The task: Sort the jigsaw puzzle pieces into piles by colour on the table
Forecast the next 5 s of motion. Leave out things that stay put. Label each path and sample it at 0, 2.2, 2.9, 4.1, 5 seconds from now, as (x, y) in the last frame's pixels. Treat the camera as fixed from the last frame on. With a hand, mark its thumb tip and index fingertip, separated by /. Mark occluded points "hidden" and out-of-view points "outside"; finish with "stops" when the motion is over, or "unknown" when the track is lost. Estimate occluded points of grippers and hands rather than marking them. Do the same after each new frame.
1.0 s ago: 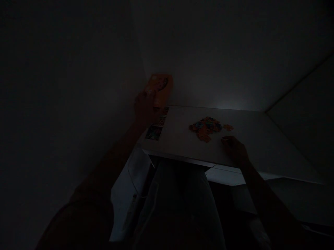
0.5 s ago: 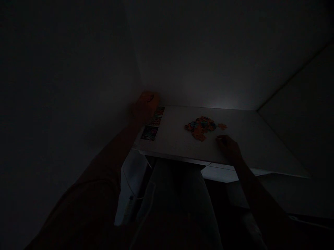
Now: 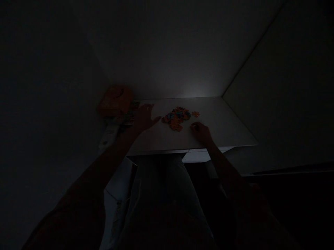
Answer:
light blue patterned puzzle piece: hidden (166, 112) (174, 107) (167, 128) (167, 128)
left hand: (163, 119)/(157, 107) (169, 114)/(170, 109) (163, 109)/(161, 107) (163, 115)/(161, 110) (168, 118)/(165, 105)
right hand: (191, 127)/(191, 127) (169, 119)/(169, 110) (173, 113)/(177, 103) (169, 118)/(172, 114) (171, 116)/(172, 107)

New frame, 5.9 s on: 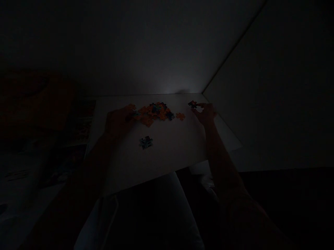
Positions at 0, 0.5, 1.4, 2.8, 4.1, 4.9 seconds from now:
dark red patterned puzzle piece: (193, 105) (192, 107) (188, 112) stops
left hand: (134, 118)/(134, 113) (133, 111)/(131, 109) (145, 116)/(142, 117) (136, 113)/(135, 111) (137, 116)/(137, 109) (132, 101)/(132, 111)
right hand: (191, 107)/(197, 105) (178, 118)/(182, 113) unknown

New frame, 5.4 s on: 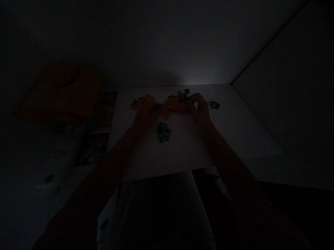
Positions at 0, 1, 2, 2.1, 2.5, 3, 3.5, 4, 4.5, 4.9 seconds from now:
grey-blue puzzle piece: (183, 96) (210, 100) stops
dark navy puzzle piece: hidden (158, 108) (163, 127) (163, 127) (163, 127) (163, 127) (163, 127) (163, 127) hidden hidden
dark blue patterned puzzle piece: hidden hidden (182, 104) (181, 105) (175, 113) (171, 128) (171, 128) (171, 128) hidden hidden
purple puzzle piece: hidden hidden hidden hidden hidden hidden (190, 105) (194, 100) (174, 113) (164, 125)
left hand: (163, 107)/(163, 109) (157, 104)/(157, 107) (159, 109)/(157, 110) (159, 109)/(157, 111) (168, 122)/(166, 104) (162, 105)/(159, 106) (163, 113)/(161, 112) (164, 110)/(162, 111) (170, 114)/(167, 114) (164, 112)/(160, 114)
right hand: (186, 101)/(186, 104) (178, 112)/(184, 105) (187, 100)/(189, 103) (185, 102)/(188, 104) (178, 109)/(179, 109) (186, 104)/(188, 104) (190, 108)/(194, 107) (198, 94)/(195, 102) (178, 107)/(177, 114) (189, 98)/(186, 102)

